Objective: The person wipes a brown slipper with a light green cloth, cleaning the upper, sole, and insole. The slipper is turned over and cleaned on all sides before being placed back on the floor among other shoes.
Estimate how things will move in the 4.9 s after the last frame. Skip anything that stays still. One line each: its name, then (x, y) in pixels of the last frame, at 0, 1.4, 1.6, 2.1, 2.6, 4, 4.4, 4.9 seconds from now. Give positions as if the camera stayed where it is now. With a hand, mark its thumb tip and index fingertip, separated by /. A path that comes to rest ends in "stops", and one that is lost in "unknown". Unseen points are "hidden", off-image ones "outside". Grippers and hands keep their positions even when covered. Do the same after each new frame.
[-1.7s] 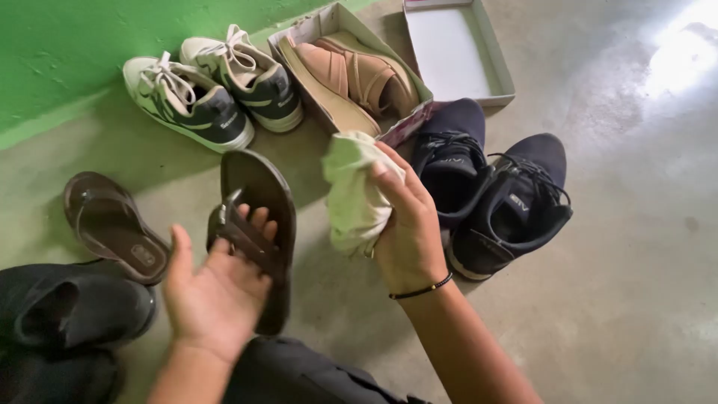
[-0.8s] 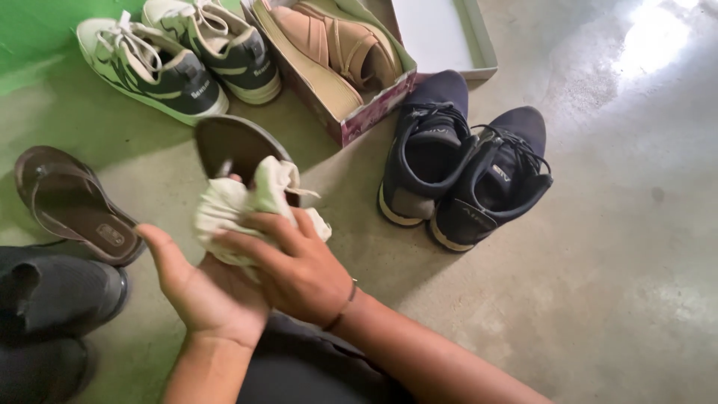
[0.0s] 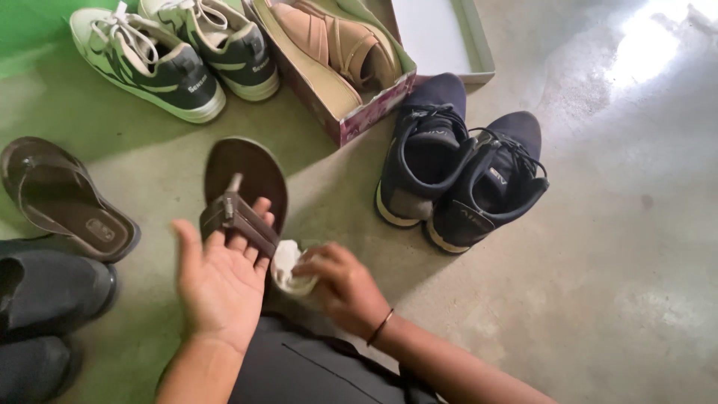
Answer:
brown slipper: (247, 219) (232, 219) (230, 223) (219, 230) (233, 247) (253, 232) (258, 235) (251, 231)
light green cloth: (292, 267) (260, 222) (291, 230) (301, 220) (313, 220) (300, 219) (283, 244) (291, 249)
left hand: (161, 225)/(240, 193) (306, 262)/(309, 236) (311, 260)/(308, 235) (294, 259)/(296, 250) (278, 236)/(289, 218) (279, 227)/(268, 202) (291, 216)/(280, 214) (287, 215)/(286, 209)
right hand: (322, 283)/(297, 274) (281, 243)/(241, 212) (314, 261)/(281, 226) (335, 243)/(307, 210) (337, 263)/(311, 241) (330, 260)/(310, 232) (298, 278)/(273, 262) (297, 289)/(275, 277)

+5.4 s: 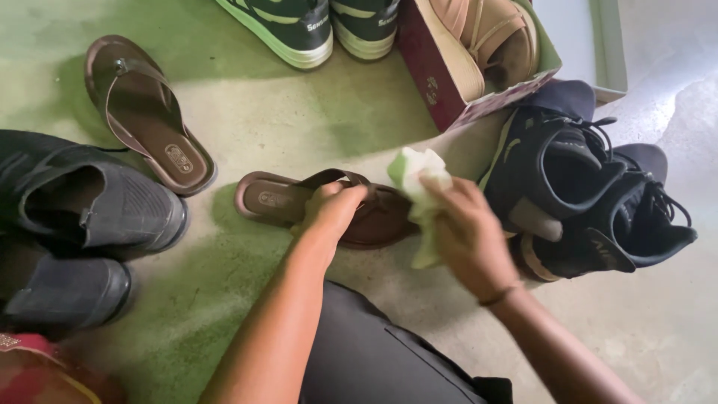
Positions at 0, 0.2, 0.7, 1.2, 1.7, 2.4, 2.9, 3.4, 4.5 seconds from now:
brown slipper: (325, 205) (322, 209) (322, 203) (355, 214) (345, 193) (349, 191) (343, 190) stops
light green cloth: (421, 196) (376, 169) (417, 229) (430, 229) (364, 192) (348, 198) (372, 203) (362, 190) (359, 188)
left hand: (367, 193)/(364, 203) (373, 187)/(356, 193) (363, 179)/(356, 188) (351, 162)/(344, 163) (335, 188)/(337, 168) (334, 183)/(333, 160) (329, 179)/(325, 160) (327, 175)/(323, 161) (325, 180)/(326, 177)
right hand: (440, 218)/(422, 183) (392, 197)/(367, 175) (439, 260)/(413, 239) (453, 227)/(446, 193) (344, 226)/(328, 209) (376, 242)/(346, 219) (346, 226)/(327, 209) (332, 216)/(322, 205) (362, 237)/(332, 207)

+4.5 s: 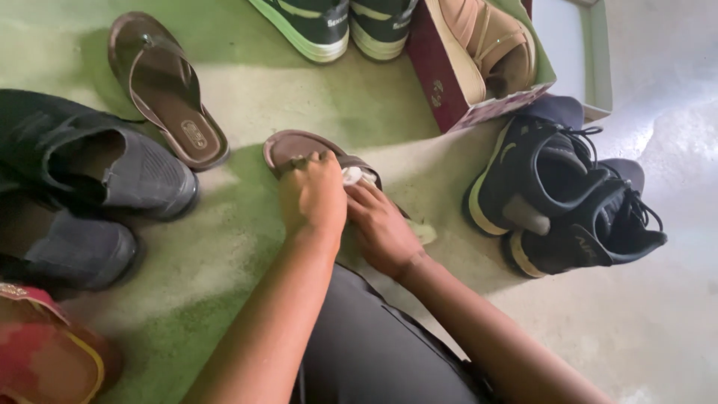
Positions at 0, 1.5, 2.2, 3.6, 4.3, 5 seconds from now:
brown slipper: (339, 183) (358, 205) (360, 204) (348, 165) (356, 170) (353, 173)
light green cloth: (359, 182) (411, 188) (394, 194) (375, 211) (359, 232) (358, 236)
left hand: (326, 173)/(328, 170) (363, 224)/(346, 193) (357, 218)/(354, 191) (342, 207)/(346, 178) (348, 203)/(347, 192) (344, 205)/(350, 194)
right hand: (359, 228)/(333, 197) (383, 230)/(400, 187) (380, 236)/(366, 210) (385, 210)/(378, 189) (372, 253)/(352, 237) (372, 251)/(357, 222)

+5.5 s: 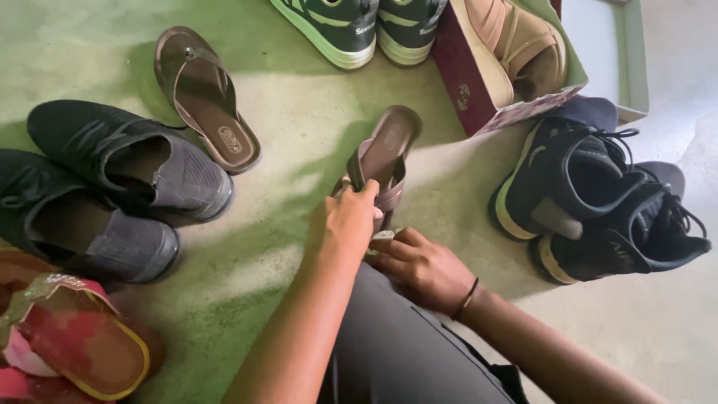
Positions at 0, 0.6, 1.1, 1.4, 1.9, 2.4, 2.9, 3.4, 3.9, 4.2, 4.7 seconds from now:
brown slipper: (378, 172) (340, 190) (336, 204) (336, 209) (353, 222) (353, 218) (354, 219) (354, 215) (358, 212) (357, 202) (353, 203)
light green cloth: (383, 238) (412, 204) (441, 212) (409, 186) (410, 171) (405, 207) (415, 194) (402, 199) (393, 223) (411, 182) (392, 215)
left hand: (370, 204)/(372, 193) (347, 203)/(345, 210) (345, 208)/(345, 212) (356, 214)/(357, 217) (370, 243)/(348, 209) (350, 233)/(341, 209) (358, 238)/(341, 211) (359, 234)/(342, 208) (352, 216)/(347, 198) (363, 222)/(351, 198) (362, 220)/(357, 203)
right hand: (397, 275)/(368, 254) (431, 217)/(417, 191) (443, 243)/(431, 217) (420, 196)/(416, 167) (418, 197)/(397, 173) (425, 242)/(389, 225) (430, 218)/(407, 196) (412, 229)/(397, 201) (399, 248)/(386, 223) (414, 214)/(409, 186) (396, 225)/(401, 194)

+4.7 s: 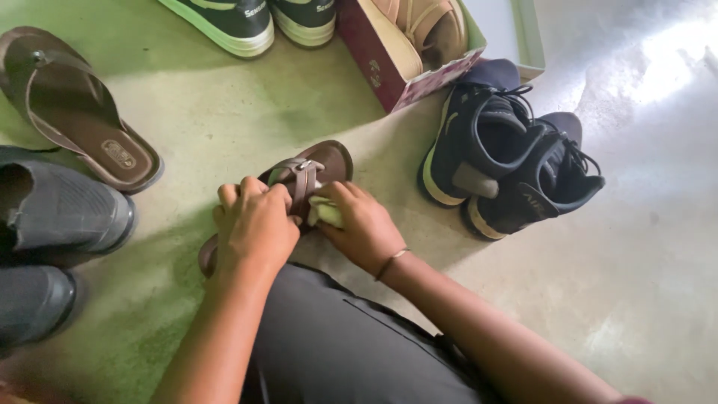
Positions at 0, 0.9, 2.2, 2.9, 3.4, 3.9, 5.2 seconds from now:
brown slipper: (283, 204) (299, 141) (307, 167) (272, 183) (296, 211) (295, 200) (294, 188)
light green cloth: (324, 210) (299, 161) (290, 129) (302, 159) (310, 147) (332, 230) (303, 176)
left hand: (295, 220)/(287, 204) (213, 149)/(300, 131) (220, 143)/(304, 125) (172, 163)/(285, 126) (214, 159)/(306, 151) (287, 202)/(290, 162) (276, 188)/(263, 166)
right hand: (330, 220)/(329, 188) (318, 204)/(310, 157) (293, 168)/(281, 135) (312, 187)/(312, 163) (313, 174)/(309, 147) (364, 285)/(331, 258) (316, 217)/(283, 199)

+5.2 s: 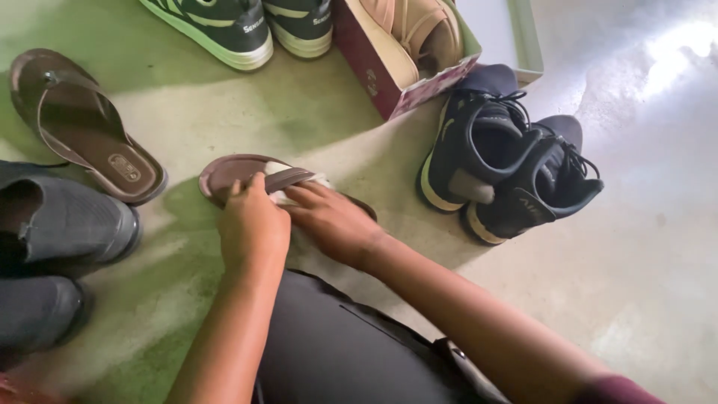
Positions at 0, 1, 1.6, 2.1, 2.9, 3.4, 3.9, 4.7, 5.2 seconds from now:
brown slipper: (286, 196) (276, 194) (281, 202) (273, 191) (276, 194) (269, 195) (267, 199) (279, 193) (270, 193)
light green cloth: (294, 185) (328, 211) (323, 222) (328, 219) (300, 192) (269, 176) (280, 185) (298, 200) (263, 176)
left hand: (268, 196)/(255, 176) (256, 199)/(249, 172) (255, 201)/(247, 178) (255, 193)/(247, 172) (259, 192)/(250, 174) (267, 192)/(251, 176) (255, 186)/(245, 175) (260, 191)/(251, 169) (263, 185)/(253, 171)
right hand: (307, 225)/(275, 208) (362, 239)/(321, 227) (354, 244)/(320, 216) (359, 243)/(323, 223) (291, 227)/(260, 204) (290, 226)/(265, 204) (278, 241)/(257, 219) (315, 248)/(283, 219) (281, 241)/(264, 212)

